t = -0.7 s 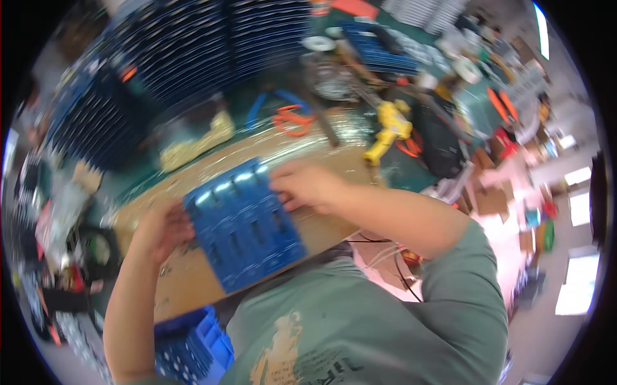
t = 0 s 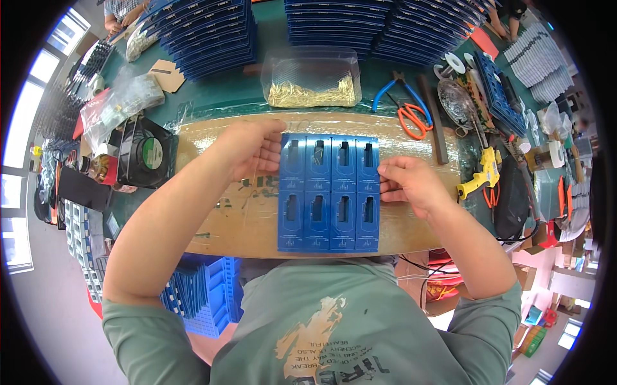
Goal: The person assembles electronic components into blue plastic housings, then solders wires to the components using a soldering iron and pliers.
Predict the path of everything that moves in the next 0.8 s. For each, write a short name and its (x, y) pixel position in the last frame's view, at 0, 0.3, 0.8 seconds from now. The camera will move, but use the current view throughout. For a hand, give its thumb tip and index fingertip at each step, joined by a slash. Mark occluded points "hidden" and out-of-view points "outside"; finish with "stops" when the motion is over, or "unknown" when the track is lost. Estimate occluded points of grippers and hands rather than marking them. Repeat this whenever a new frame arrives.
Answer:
left hand: (283, 122)/(282, 142) (285, 128)/(286, 142) (283, 179)/(282, 187)

